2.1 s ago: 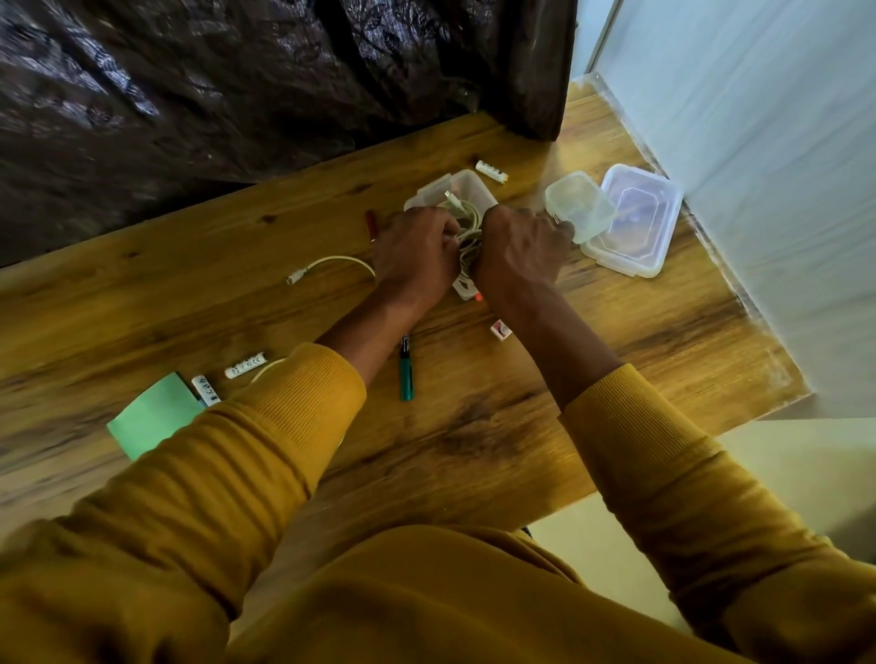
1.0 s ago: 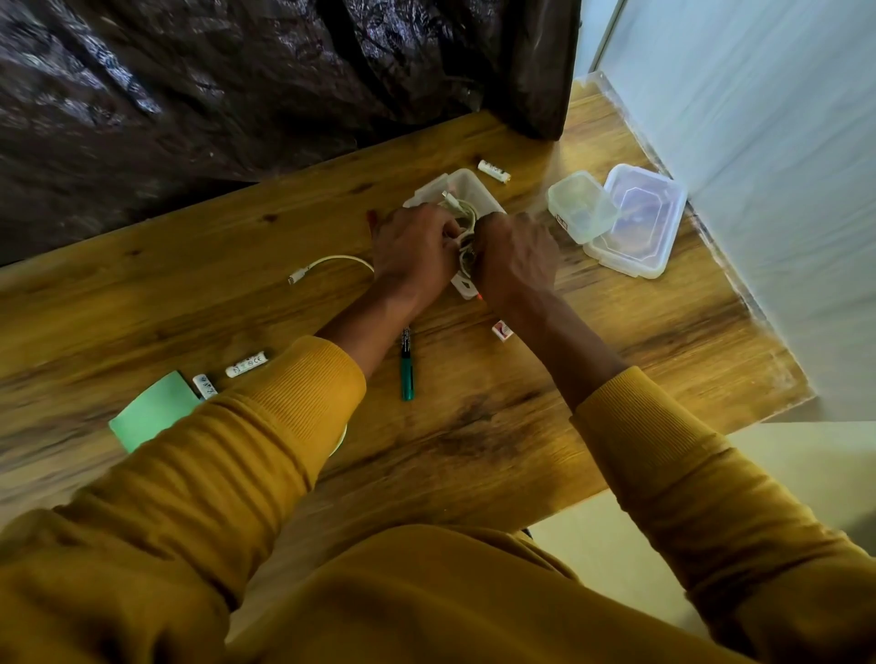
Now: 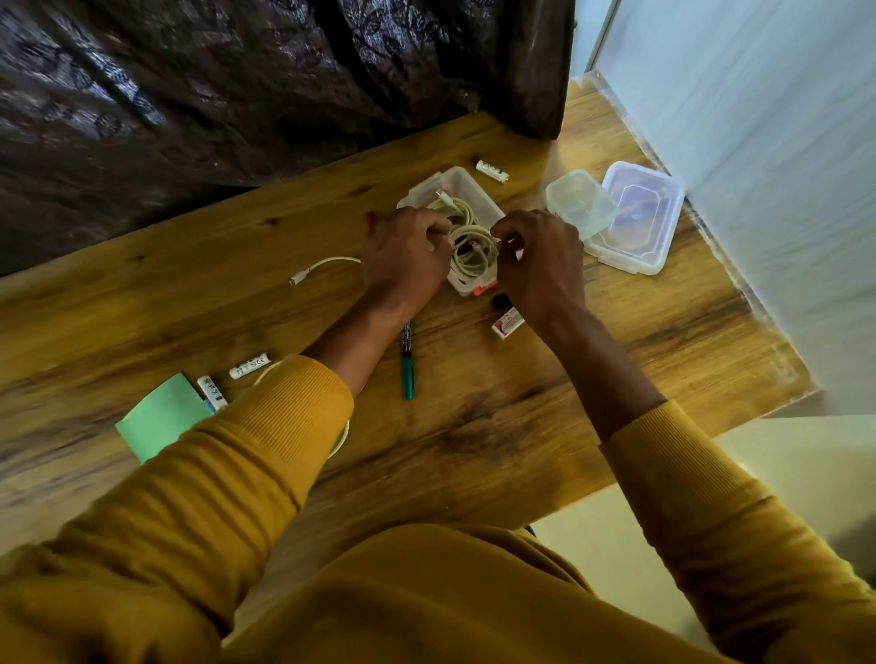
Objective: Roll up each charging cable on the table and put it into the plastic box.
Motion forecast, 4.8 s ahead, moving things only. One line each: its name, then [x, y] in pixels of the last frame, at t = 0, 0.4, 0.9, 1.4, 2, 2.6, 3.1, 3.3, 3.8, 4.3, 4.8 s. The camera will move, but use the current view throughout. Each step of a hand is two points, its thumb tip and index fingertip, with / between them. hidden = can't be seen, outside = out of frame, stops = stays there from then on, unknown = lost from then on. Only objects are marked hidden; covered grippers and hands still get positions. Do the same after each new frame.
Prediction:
yellow charging cable: [333, 259] [333, 259] [333, 259] [333, 259] [306, 379] [297, 392] [285, 391] [291, 383] [260, 345] [256, 319] [315, 376]
left hand: [449, 231]/[449, 219] [423, 238]/[434, 214] [332, 333]/[343, 313] [237, 421]/[242, 398] [292, 450]/[288, 413] [259, 420]/[266, 409] [211, 374]/[230, 384] [225, 387]/[221, 353] [178, 364]/[214, 344] [208, 378]/[232, 361] [282, 424]/[299, 377]
right hand: [507, 246]/[494, 230] [505, 247]/[496, 226] [409, 299]/[397, 282] [341, 394]/[323, 383] [348, 423]/[334, 407] [328, 406]/[319, 379] [305, 416]/[325, 458] [305, 403]/[296, 457] [222, 337]/[143, 350] [205, 330]/[117, 268] [262, 330]/[223, 279]

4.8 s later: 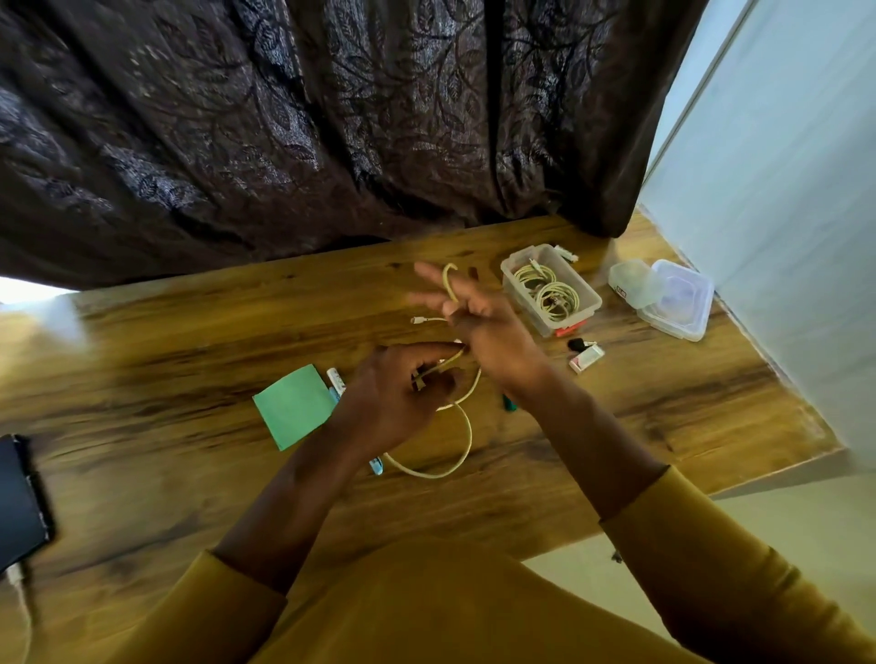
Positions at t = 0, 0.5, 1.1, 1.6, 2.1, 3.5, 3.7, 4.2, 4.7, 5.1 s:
yellow charging cable: [452, 363] [408, 376] [451, 274] [462, 320] [436, 364] [447, 315] [427, 345] [454, 287] [447, 294] [425, 341]
left hand: [461, 370]/[466, 345] [417, 324]/[422, 308] [383, 310]/[402, 338] [454, 363]/[459, 363] [432, 307]/[403, 358] [433, 306]/[437, 317] [414, 277]/[418, 278] [412, 316]/[433, 337] [436, 339]/[439, 340] [409, 293]/[410, 296]
right hand: [448, 308]/[426, 271] [417, 358]/[404, 394] [502, 247]/[462, 232] [456, 288]/[440, 257] [430, 329]/[414, 376] [439, 302]/[416, 311] [419, 300]/[394, 374] [463, 245]/[406, 226] [435, 291]/[423, 254] [422, 291]/[420, 374]

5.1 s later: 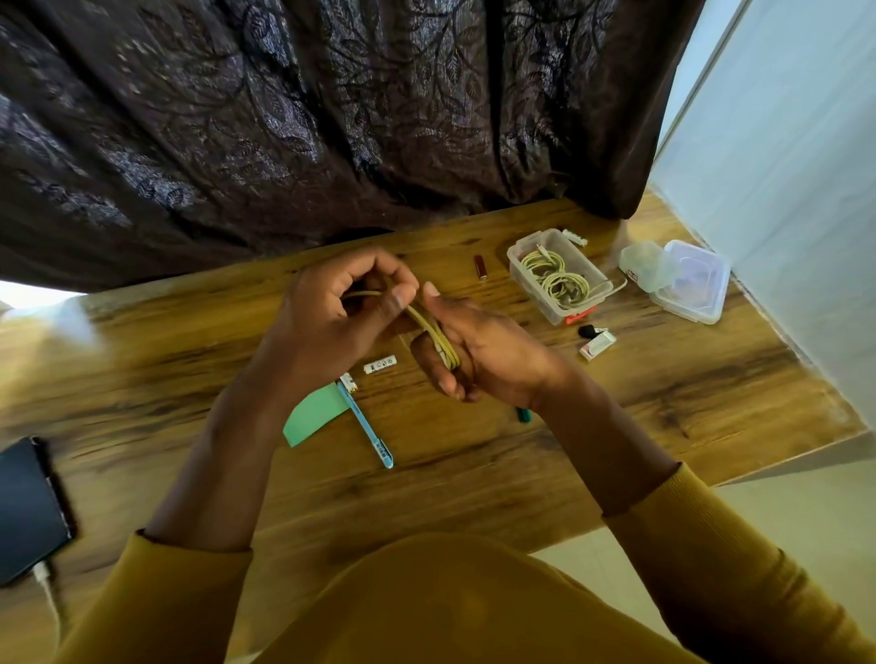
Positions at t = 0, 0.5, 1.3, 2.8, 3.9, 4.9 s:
yellow charging cable: [431, 333] [434, 344] [402, 321] [372, 335] [390, 341] [392, 338]
left hand: [412, 288]/[413, 290] [400, 296]/[415, 306] [369, 281]/[396, 303] [366, 289]/[368, 335] [367, 280]/[379, 323] [357, 287]/[369, 348]
right hand: [425, 284]/[425, 371] [423, 320]/[366, 351] [413, 297]/[393, 306] [389, 359]/[396, 355] [409, 344]/[405, 325] [394, 342]/[398, 329]

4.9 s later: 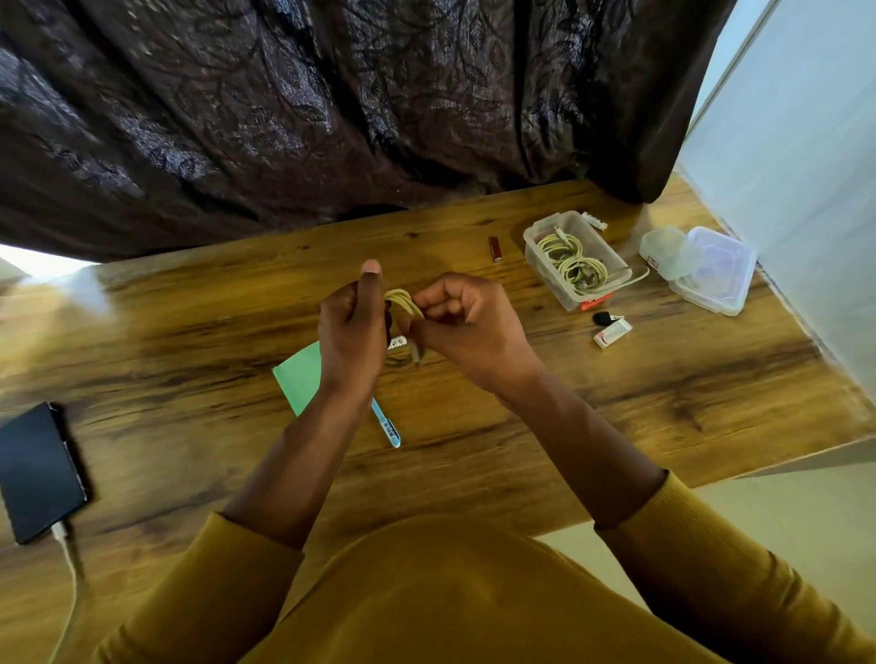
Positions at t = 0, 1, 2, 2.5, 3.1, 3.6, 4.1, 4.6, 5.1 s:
yellow charging cable: [404, 318] [407, 315] [419, 315] [433, 315] [423, 315] [417, 322] [419, 316] [420, 316] [428, 321]
left hand: [370, 264]/[380, 327] [370, 266]/[386, 323] [379, 281]/[402, 299] [396, 303]/[406, 299] [427, 323]/[410, 291] [420, 319]/[405, 302] [415, 304]/[403, 294] [412, 308]/[407, 295] [414, 303]/[411, 298]
right hand: [406, 321]/[410, 309] [414, 340]/[409, 294] [435, 305]/[425, 308] [447, 313]/[433, 308] [434, 309]/[421, 301] [425, 315]/[420, 315] [426, 312]/[424, 315] [430, 310]/[424, 311] [434, 309]/[428, 319]

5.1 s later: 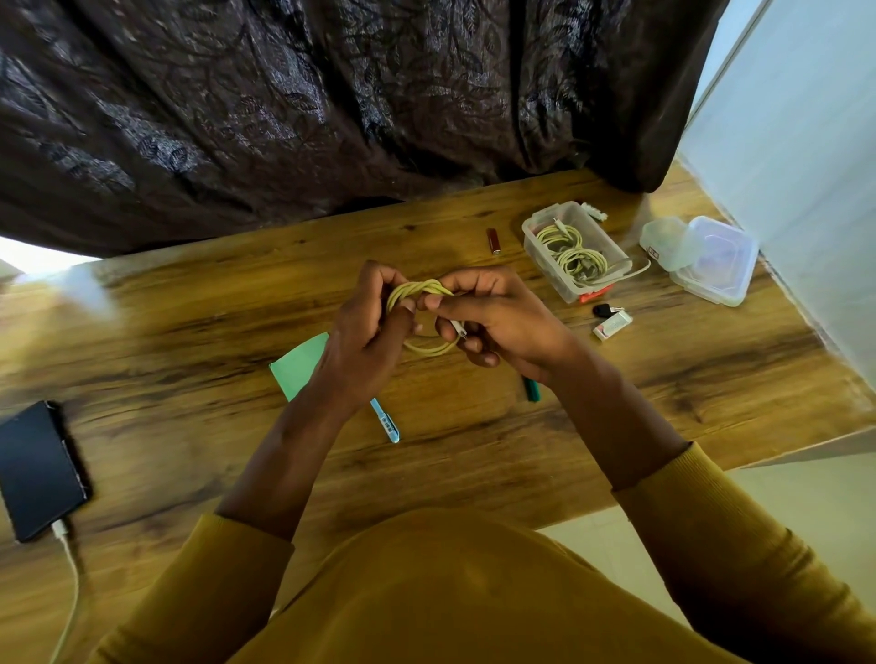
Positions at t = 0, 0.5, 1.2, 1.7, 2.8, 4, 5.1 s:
yellow charging cable: [424, 315] [446, 313] [505, 310] [593, 298] [581, 255] [595, 230] [593, 240]
left hand: [410, 297]/[407, 292] [429, 315]/[434, 313] [476, 305]/[475, 321] [555, 294]/[554, 300] [546, 261]/[545, 269] [571, 239]/[565, 239] [565, 242]/[564, 239]
right hand: [431, 303]/[425, 314] [457, 299]/[447, 297] [508, 317]/[495, 298] [602, 283]/[595, 296] [590, 229]/[589, 229] [598, 243]/[594, 221] [590, 258]/[592, 236]

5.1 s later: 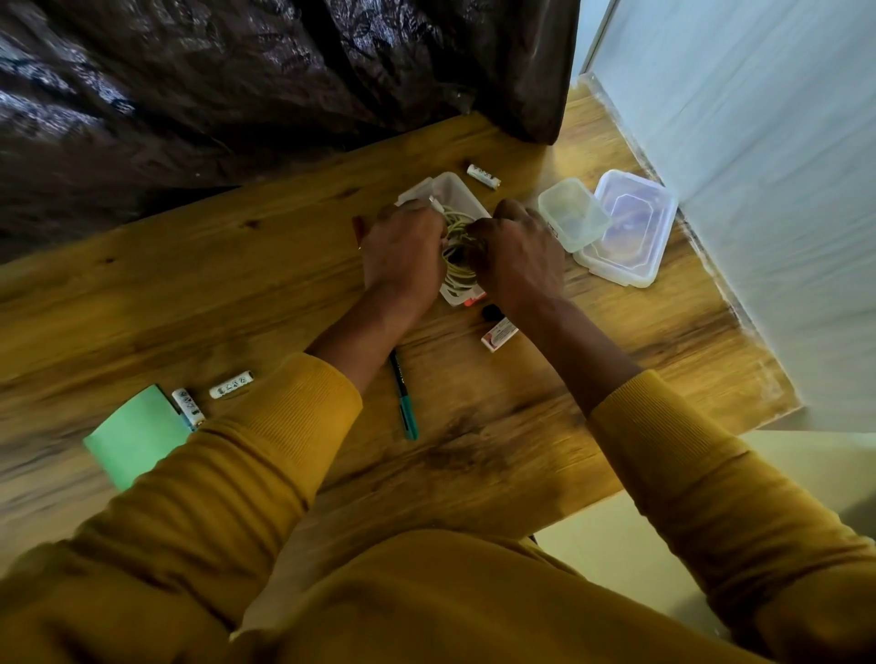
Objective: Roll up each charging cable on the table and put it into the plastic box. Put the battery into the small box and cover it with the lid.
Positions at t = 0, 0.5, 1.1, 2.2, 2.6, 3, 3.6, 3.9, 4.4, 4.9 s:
translucent plastic box lid: [630, 229] [630, 229] [630, 229] [629, 215] [627, 230] [630, 246] [549, 237] [486, 242] [454, 230] [452, 234]
left hand: [438, 233]/[437, 228] [441, 247]/[439, 215] [462, 258]/[475, 252] [505, 287]/[519, 284] [511, 302]/[527, 296] [525, 314]/[541, 309] [499, 242]/[513, 250] [456, 227]/[462, 224] [389, 206]/[383, 195] [390, 209]/[383, 203]
right hand: [472, 250]/[473, 218] [473, 242]/[473, 218] [542, 245]/[538, 233] [562, 244]/[599, 219] [565, 258]/[623, 229] [570, 271]/[644, 247] [500, 316]/[561, 241] [469, 332]/[506, 244] [440, 295]/[483, 235] [438, 297]/[473, 239]

